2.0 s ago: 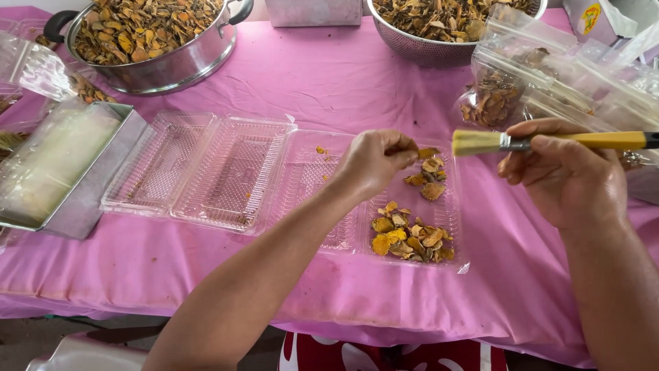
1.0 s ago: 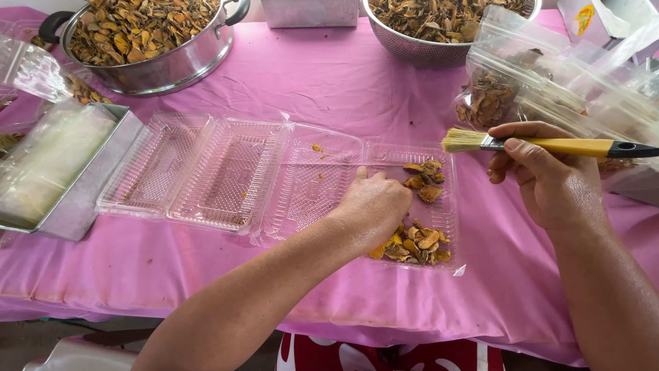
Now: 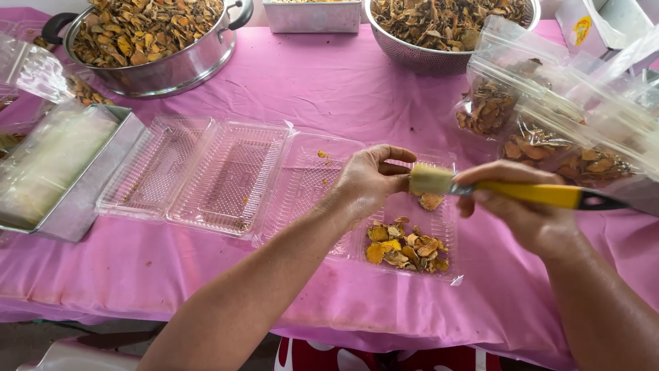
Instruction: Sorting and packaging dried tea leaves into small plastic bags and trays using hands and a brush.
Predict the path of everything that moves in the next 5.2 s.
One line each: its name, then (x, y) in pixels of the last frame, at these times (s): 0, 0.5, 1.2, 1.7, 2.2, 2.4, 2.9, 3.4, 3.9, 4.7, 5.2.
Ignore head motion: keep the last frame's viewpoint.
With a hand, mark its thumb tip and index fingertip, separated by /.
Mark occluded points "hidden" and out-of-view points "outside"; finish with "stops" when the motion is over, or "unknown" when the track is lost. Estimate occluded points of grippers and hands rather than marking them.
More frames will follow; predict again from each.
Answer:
yellow-handled brush: (518, 192) (490, 178) (503, 174) (500, 174) (517, 188) (516, 199) (519, 197) (497, 180) (488, 175) (504, 177) (507, 219)
dried orange-brown slice: hidden hidden hidden hidden (406, 208) (408, 194) (410, 193) (417, 173) hidden hidden hidden
dried yellow slice: hidden hidden hidden hidden hidden hidden hidden hidden hidden (394, 209) (398, 189)
left hand: (420, 185)/(416, 160) (401, 160)/(418, 127) (379, 227)/(393, 232) (375, 239)/(384, 240) (408, 206)/(409, 198) (408, 197)/(409, 188) (410, 199)/(409, 188) (414, 163)/(423, 184) (376, 242)/(394, 247) (381, 204)/(408, 200) (396, 191)/(400, 184)
right hand: (476, 198)/(460, 181) (464, 174)/(456, 165) (476, 168)/(466, 158) (478, 169)/(466, 157) (481, 189)/(464, 171) (476, 210)/(460, 195) (481, 206)/(461, 192) (467, 178)/(458, 164) (467, 173)/(459, 159) (474, 171)/(466, 156) (465, 223)/(447, 207)

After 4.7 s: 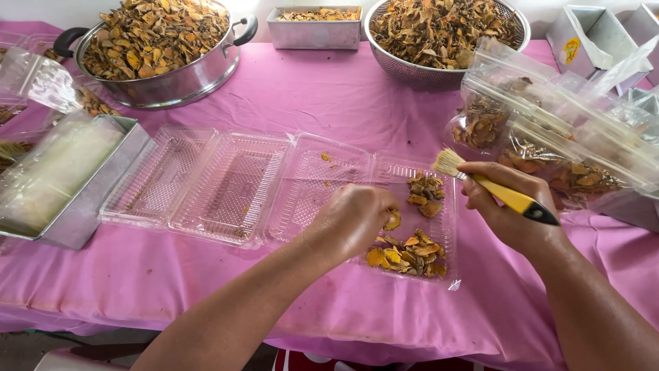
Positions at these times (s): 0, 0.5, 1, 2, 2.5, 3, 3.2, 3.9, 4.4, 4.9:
yellow-handled brush: (496, 190) (500, 231) (499, 214) (524, 185) (519, 185) (505, 189) (490, 190) (505, 210) (504, 211) (530, 184)
dried yellow slice: (391, 220) (395, 200) (395, 197) hidden hidden hidden hidden hidden hidden hidden
dried orange slice: hidden hidden hidden hidden hidden hidden (423, 233) (422, 171) (415, 168) (433, 186)
left hand: (379, 215)/(404, 211) (393, 203)/(397, 195) (396, 201)/(398, 192) (395, 239)/(411, 253) (409, 242)/(423, 254) (407, 237)/(411, 253) (411, 230)/(418, 239) (419, 181)/(422, 173) (403, 184)/(410, 177) (420, 183)/(439, 187)
right hand: (468, 183)/(460, 169) (459, 234)/(442, 218) (465, 221)/(448, 204) (489, 177)/(475, 164) (486, 177)/(474, 165) (472, 185)/(461, 174) (465, 187)/(457, 178) (468, 211)/(454, 200) (469, 212)/(451, 200) (496, 174)/(483, 160)

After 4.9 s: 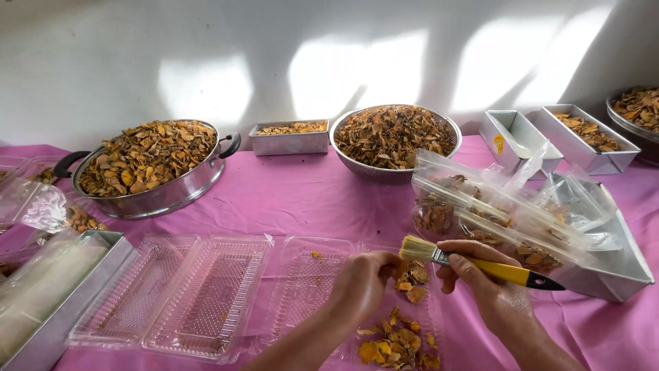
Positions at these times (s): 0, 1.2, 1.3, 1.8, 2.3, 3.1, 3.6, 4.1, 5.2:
yellow-handled brush: (481, 266) (483, 285) (464, 297) (457, 303) (477, 287) (497, 254) (486, 258) (477, 268) (486, 263)
dried brown slice: hidden hidden hidden hidden hidden hidden hidden (374, 318) (383, 291)
left hand: (390, 270)/(407, 273) (388, 308)/(390, 306) (379, 297)/(390, 288) (375, 277)/(376, 268) (375, 279)/(380, 268) (394, 296)/(389, 293) (389, 341)/(400, 342) (371, 322)/(378, 323) (389, 290)/(382, 291)
right hand: (451, 259)/(438, 247) (458, 280)/(434, 269) (438, 302)/(418, 290) (433, 315)/(410, 303) (451, 289)/(427, 275) (464, 246)/(452, 236) (455, 251)/(443, 240) (443, 266)/(431, 253) (456, 254)/(444, 238)

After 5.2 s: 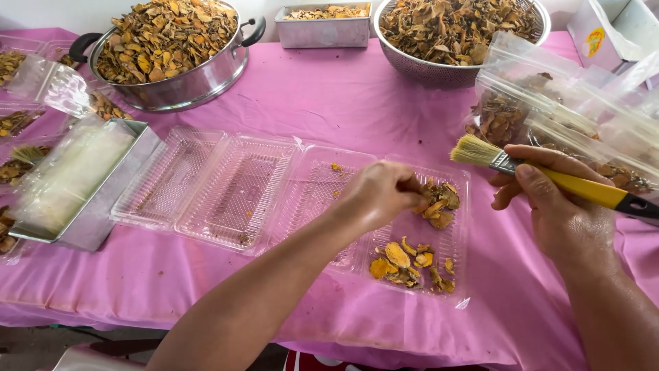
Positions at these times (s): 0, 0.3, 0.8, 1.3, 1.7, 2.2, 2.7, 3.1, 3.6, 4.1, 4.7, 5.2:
yellow-handled brush: (559, 181) (558, 180) (552, 184) (549, 182) (548, 182) (551, 182) (552, 185) (527, 227) (551, 187) (551, 189) (543, 187) (540, 189)
dried orange-brown slice: hidden hidden hidden hidden hidden hidden (428, 232) (414, 200) (424, 196) hidden hidden hidden
left hand: (430, 202)/(421, 203) (432, 196)/(427, 189) (402, 262)/(417, 264) (388, 258)/(407, 262) (434, 259)/(414, 242) (398, 268)/(414, 271) (429, 238)/(424, 234) (411, 206)/(408, 195) (427, 196)/(425, 198) (382, 247)/(406, 263) (366, 251)/(394, 265) (371, 257)/(387, 264)
right hand: (522, 168)/(510, 150) (521, 168)/(510, 151) (511, 171)/(500, 154) (510, 170)/(498, 155) (510, 169)/(498, 155) (510, 169)/(498, 154) (512, 172)/(499, 157) (485, 232)/(464, 215) (511, 177)/(500, 161) (506, 177)/(496, 162) (501, 177)/(489, 163) (500, 180)/(487, 164)

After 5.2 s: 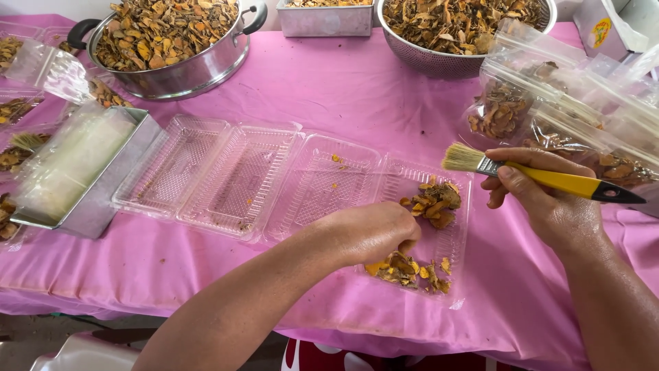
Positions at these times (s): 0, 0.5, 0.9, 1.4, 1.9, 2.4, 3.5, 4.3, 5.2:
yellow-handled brush: (543, 178) (530, 213) (513, 230) (544, 192) (543, 190) (538, 191) (544, 208) (558, 173) (548, 182)
large round dried slice: hidden (403, 229) (406, 220) (415, 207) (440, 214) stops
dried brown slice: hidden hidden hidden hidden hidden hidden (419, 192) (433, 189) hidden
large pale orange dried slice: hidden hidden hidden hidden hidden hidden (411, 265) (411, 265) (420, 251)
left hand: (372, 246)/(389, 253) (406, 221)/(411, 217) (407, 211)/(412, 203) (406, 197)/(413, 189) (428, 253)/(435, 255) (385, 251)/(406, 265) (412, 196)/(415, 187) (429, 192)/(428, 184) (418, 246)/(426, 252)
right hand: (503, 170)/(490, 154) (491, 212)/(470, 194) (469, 240)/(450, 220) (500, 188)/(488, 172) (499, 179)/(489, 165) (495, 181)/(484, 166) (503, 209)/(482, 191) (528, 166)/(512, 148) (505, 171)/(493, 155)

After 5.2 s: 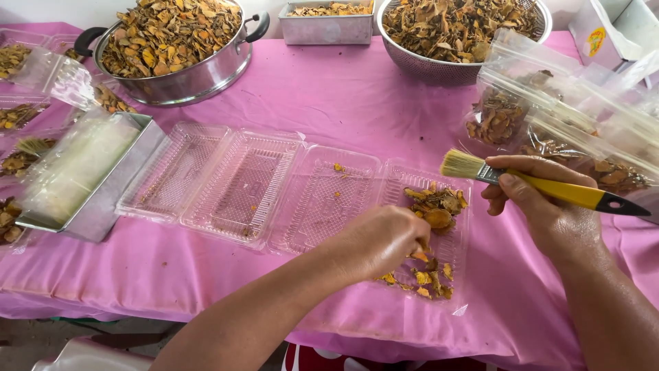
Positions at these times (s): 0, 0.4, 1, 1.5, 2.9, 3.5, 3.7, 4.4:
yellow-handled brush: (544, 187) (527, 228) (514, 238) (549, 195) (540, 218) (540, 207) (528, 240) (547, 200)
large pale orange dried slice: (419, 255) (431, 213) (428, 214) (442, 220) stops
left hand: (418, 249)/(425, 255) (418, 207)/(424, 200) (419, 203)/(421, 197) (433, 206)/(435, 197) (425, 230)/(431, 212) (421, 224)/(428, 202) (418, 227)/(425, 206) (418, 200)/(444, 180)
right hand: (502, 175)/(491, 160) (480, 225)/(466, 208) (474, 238)/(459, 218) (511, 181)/(501, 165) (503, 213)/(487, 190) (501, 200)/(488, 182) (486, 247)/(462, 230) (506, 185)/(493, 170)

